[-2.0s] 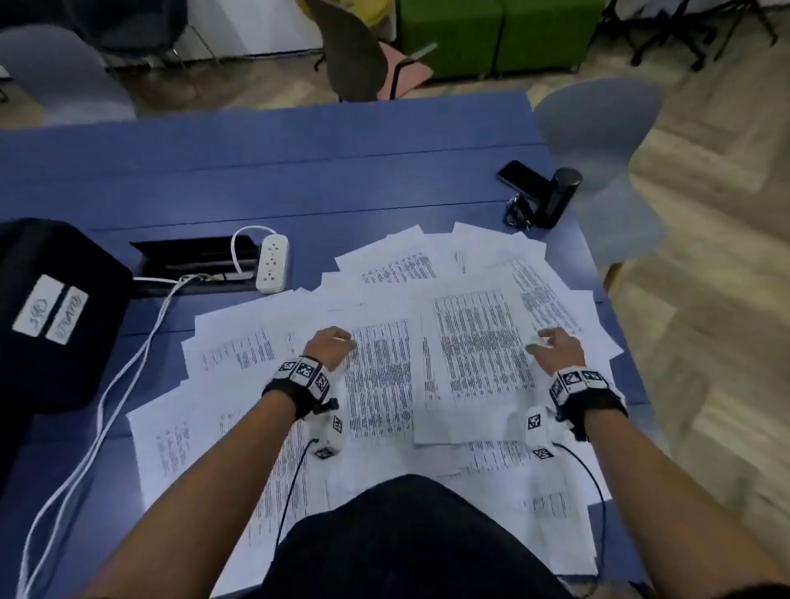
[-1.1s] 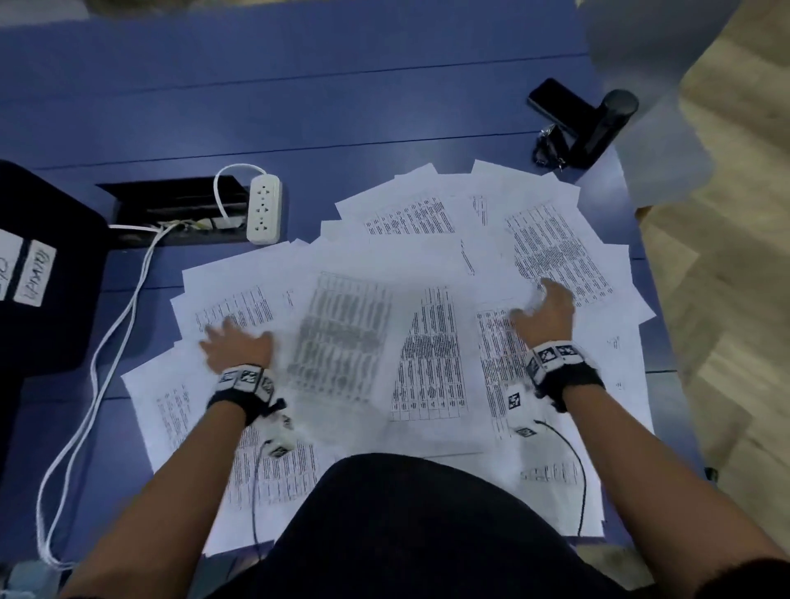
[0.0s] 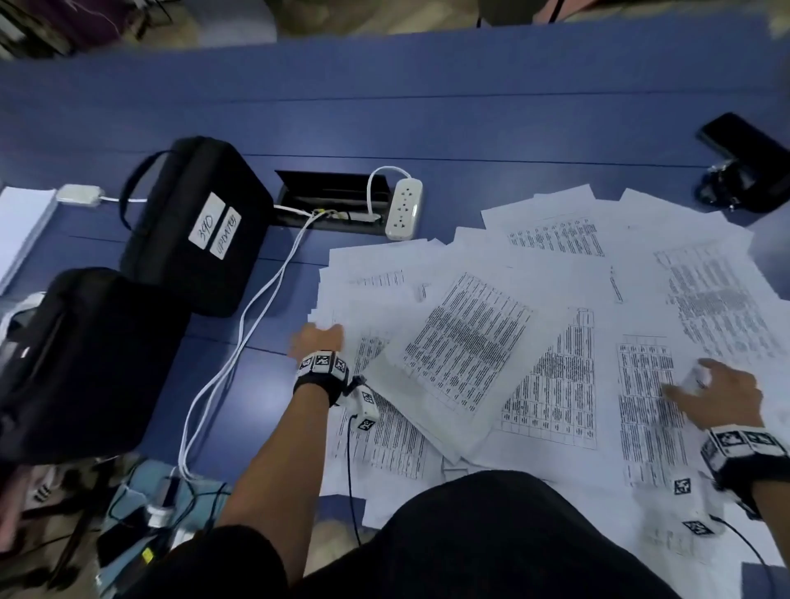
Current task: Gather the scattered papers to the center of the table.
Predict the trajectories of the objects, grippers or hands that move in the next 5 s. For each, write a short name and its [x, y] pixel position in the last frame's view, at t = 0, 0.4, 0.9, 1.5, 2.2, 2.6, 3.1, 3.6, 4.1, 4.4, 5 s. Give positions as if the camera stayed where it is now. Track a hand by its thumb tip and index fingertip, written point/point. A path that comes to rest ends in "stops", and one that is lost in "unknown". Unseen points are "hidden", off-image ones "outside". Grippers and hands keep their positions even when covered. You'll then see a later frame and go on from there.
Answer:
stack of printed papers: [395, 340] [418, 335] [421, 331] [424, 341] [390, 354] [393, 356] [398, 359] [429, 378] [465, 401] [478, 384] [490, 364]
printed paper sheet: [467, 343] [467, 343] [467, 343] [459, 333] [462, 354] [436, 357] [409, 395] [422, 405] hidden hidden hidden
printed paper sheet: [553, 374] [558, 375] [557, 373] [671, 273] [602, 423] [602, 423] [602, 423] [557, 427] [477, 445] [473, 406] [482, 370]
printed paper sheet: hidden hidden hidden hidden hidden hidden hidden hidden hidden [552, 342] [562, 326]
left hand: [343, 330]/[322, 334] [370, 354]/[335, 359] [371, 360]/[337, 356] [353, 349]/[354, 339] [350, 349]/[351, 330] [348, 351]/[349, 334] [372, 345]/[362, 333] [378, 362]/[365, 356] [418, 387]/[390, 378] [397, 373]/[363, 363] [399, 344]/[363, 358]
right hand: [655, 389]/[701, 371] [576, 377]/[629, 356] [584, 367]/[619, 349] [721, 317]/[774, 304] [510, 378]/[536, 369] [455, 363]/[519, 341] [487, 365]/[507, 337] [577, 416]/[650, 402] [505, 411]/[564, 384] [569, 388]/[597, 357] [579, 364]/[612, 338]

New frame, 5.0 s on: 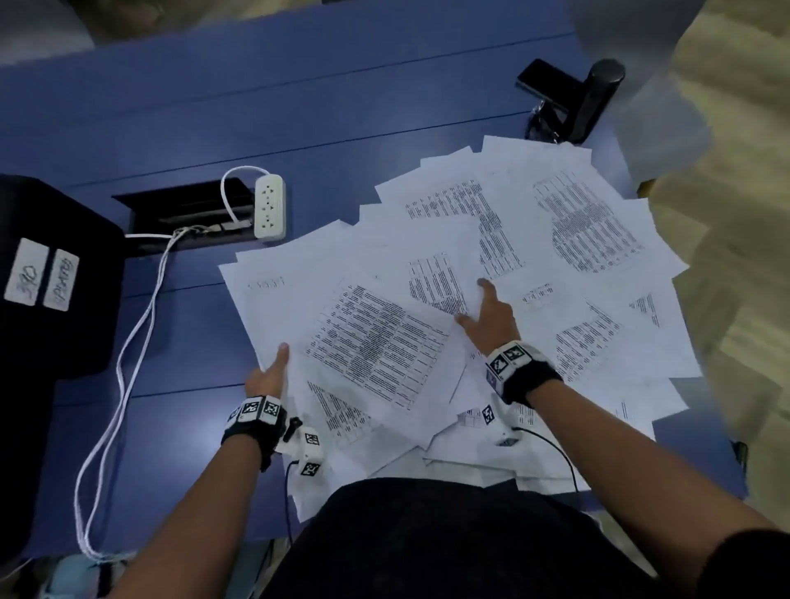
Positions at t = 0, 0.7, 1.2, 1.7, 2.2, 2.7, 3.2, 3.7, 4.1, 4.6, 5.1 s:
stack of printed papers: [364, 340] [362, 340] [350, 350] [347, 361] [340, 356] [334, 354] [335, 361] [343, 362] [335, 355] [325, 350] [338, 358]
printed paper sheet: [377, 346] [407, 321] hidden hidden hidden hidden hidden hidden hidden hidden hidden
printed paper sheet: [438, 284] [527, 120] [386, 362] [349, 392] [356, 382] [337, 375] [342, 379] hidden hidden hidden hidden
bunch of printed sheets: hidden hidden hidden [452, 273] [435, 277] [483, 180] [407, 199] [340, 375] [335, 374] [326, 368] [338, 377]
bunch of printed sheets: hidden hidden hidden hidden [510, 254] [510, 254] [510, 254] [510, 254] [502, 259] [471, 271] [494, 223]
left hand: [291, 345]/[262, 369] [288, 355]/[284, 366] [311, 362]/[298, 362] [288, 343]/[287, 352] [306, 360]/[294, 356] [288, 358]/[277, 352] [288, 353]/[282, 356] [308, 356]/[291, 355] [308, 354]/[280, 366] [299, 349]/[282, 376] [304, 349]/[287, 349]
right hand: [459, 314]/[482, 283] [578, 162]/[609, 130] [417, 338]/[455, 289] [414, 350]/[422, 326] [455, 302]/[480, 280] [530, 190]/[554, 159] [457, 210]/[478, 184] [407, 347]/[411, 341] [506, 291]/[517, 277] [513, 274]/[553, 249] [533, 238]/[544, 214]

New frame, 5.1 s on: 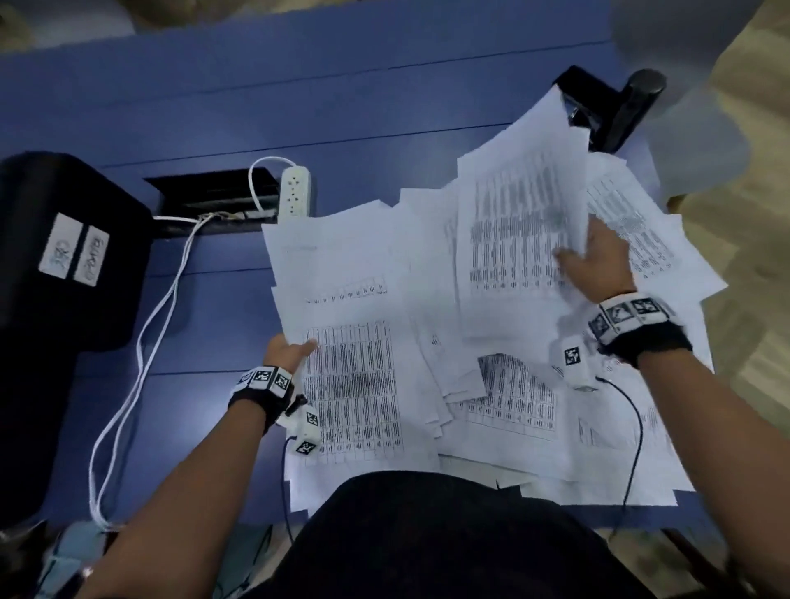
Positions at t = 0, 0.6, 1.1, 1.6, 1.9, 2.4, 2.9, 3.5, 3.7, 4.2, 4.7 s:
stack of printed papers: [352, 352] [345, 350] [371, 338] [384, 329] [384, 327] [384, 326] [378, 326] [380, 323] [381, 321] [384, 320] [418, 316]
bunch of printed sheets: [518, 228] [406, 308] [376, 336] [384, 329] [382, 330] [382, 329] [368, 313] [366, 309] [367, 309] [375, 309] [408, 299]
bunch of printed sheets: hidden [566, 324] [586, 307] [570, 335] [560, 351] [557, 338] [579, 349] [623, 349] [653, 336] [631, 320] [709, 280]
left hand: [320, 340]/[302, 339] [311, 326]/[304, 339] [331, 349]/[311, 345] [341, 334]/[327, 323] [340, 332]/[326, 319] [342, 333]/[328, 320] [327, 325]/[315, 325] [328, 328]/[313, 333] [329, 327]/[313, 332] [337, 321]/[321, 322] [381, 324]/[362, 313]
right hand: [559, 246]/[573, 223] [441, 322]/[469, 288] [516, 301]/[528, 275] [594, 350]/[633, 301] [572, 361]/[580, 288] [562, 317]/[578, 277] [593, 348]/[645, 299] [662, 341]/[729, 334] [721, 336]/[759, 334] [650, 335]/[723, 365] [746, 301]/[767, 293]

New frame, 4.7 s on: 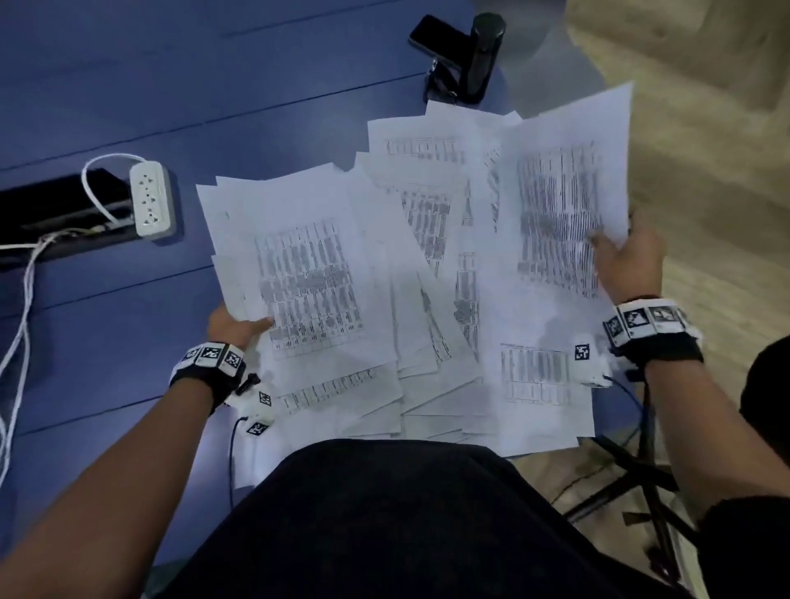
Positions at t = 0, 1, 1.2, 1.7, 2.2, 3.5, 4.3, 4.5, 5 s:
stack of printed papers: [315, 303] [310, 307] [304, 311] [303, 306] [311, 304] [301, 292] [310, 313] [303, 316] [303, 308]
bunch of printed sheets: [562, 216] [296, 305] [292, 304] [285, 302] [291, 301] hidden hidden hidden hidden
bunch of printed sheets: hidden [538, 297] [540, 296] [548, 299] [575, 331] [373, 328] [365, 210] [340, 244] [337, 281]
left hand: [274, 319]/[254, 312] [271, 318]/[255, 314] [275, 316]/[249, 314] [258, 316]/[244, 314] [255, 319]/[249, 311] [238, 275]/[247, 299] [256, 310]/[247, 313] [246, 299]/[245, 310] [242, 288]/[247, 302]
right hand: [594, 229]/[611, 218] [526, 228]/[541, 217] [560, 259]/[608, 263] [574, 282]/[598, 258] [626, 301]/[629, 278] [416, 300]/[416, 288] [403, 186]/[429, 193] [370, 221]/[388, 250] [378, 242]/[390, 244]

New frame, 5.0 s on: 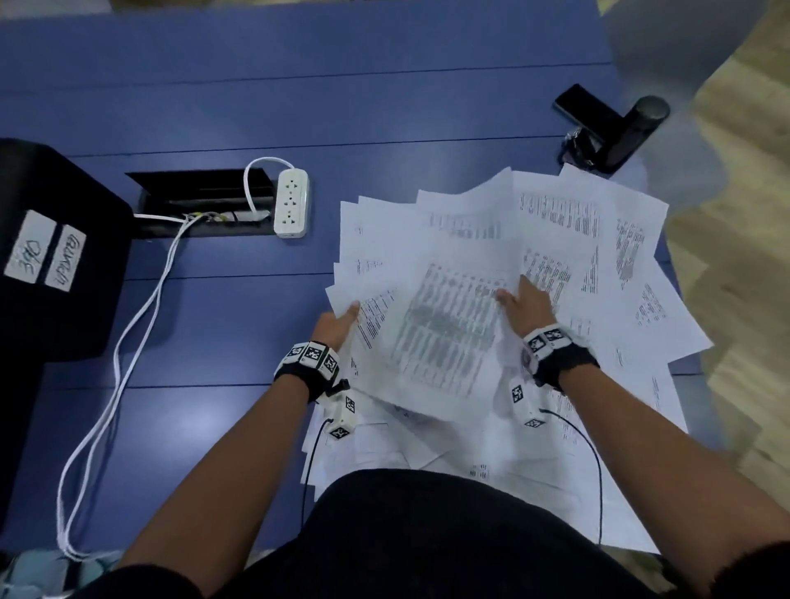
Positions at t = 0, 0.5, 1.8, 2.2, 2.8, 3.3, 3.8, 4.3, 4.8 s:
stack of printed papers: [407, 333] [398, 340] [395, 331] [380, 337] [362, 338] [381, 341] [382, 345] [396, 346] [403, 327]
bunch of printed sheets: [447, 315] [394, 358] [382, 347] [358, 351] [362, 349] hidden hidden hidden hidden
bunch of printed sheets: hidden [590, 268] [578, 323] [575, 301] [559, 223] [442, 282] [470, 255] [392, 340] [406, 314]
left hand: [359, 302]/[355, 315] [369, 326]/[351, 325] [356, 320]/[339, 315] [324, 326]/[311, 316] [322, 321]/[311, 309] [360, 330]/[353, 325] [363, 329]/[351, 325] [371, 326]/[359, 320] [371, 335]/[362, 322]
right hand: [499, 288]/[506, 292] [540, 305]/[545, 311] [593, 337]/[598, 322] [624, 334]/[636, 319] [637, 254]/[641, 235] [505, 278]/[507, 266] [528, 278]/[540, 264] [456, 362]/[457, 329] [451, 349]/[464, 323]

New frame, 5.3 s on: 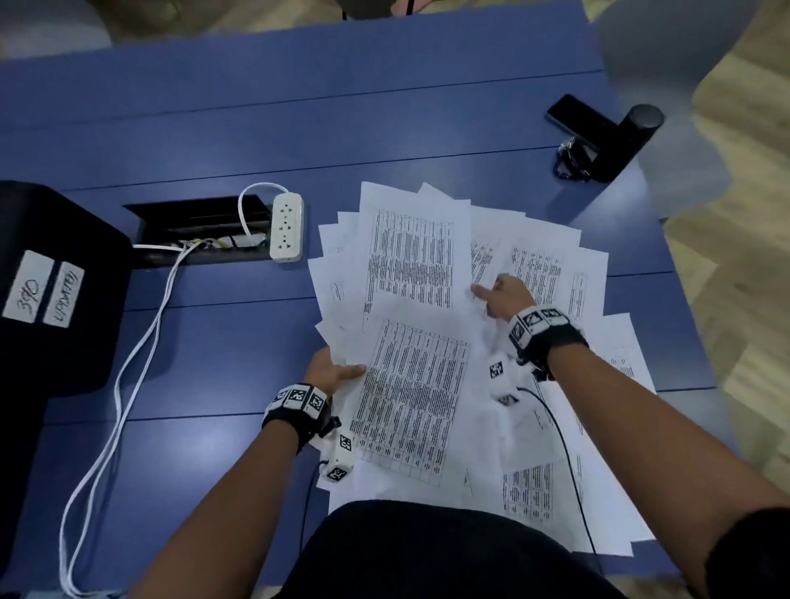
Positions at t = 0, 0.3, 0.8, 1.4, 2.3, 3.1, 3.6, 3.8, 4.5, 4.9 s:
stack of printed papers: [410, 346] [408, 351] [409, 355] [364, 347] [387, 361] [408, 358] [410, 355] [420, 367] [412, 357] [419, 367]
bunch of printed sheets: [413, 340] [411, 345] [412, 349] [363, 341] [388, 349] hidden hidden hidden hidden hidden
bunch of printed sheets: [605, 408] [605, 408] [605, 408] [573, 415] [674, 320] [404, 374] [396, 374] [405, 379] [400, 375] [399, 386]
left hand: [377, 367]/[362, 353] [374, 376]/[365, 358] [377, 369]/[359, 351] [325, 366]/[315, 355] [342, 364]/[330, 350] [372, 357]/[352, 339] [353, 367]/[349, 363] [365, 366]/[359, 348] [354, 360]/[345, 365] [351, 366]/[345, 357]
right hand: [470, 286]/[488, 291] [468, 255]/[471, 248] [470, 280]/[472, 264] [562, 402]/[639, 379] [696, 318]/[710, 269] [510, 345]/[531, 326] [537, 334]/[544, 330] [521, 338]/[537, 324] [519, 367]/[539, 361] [523, 349]/[530, 358]

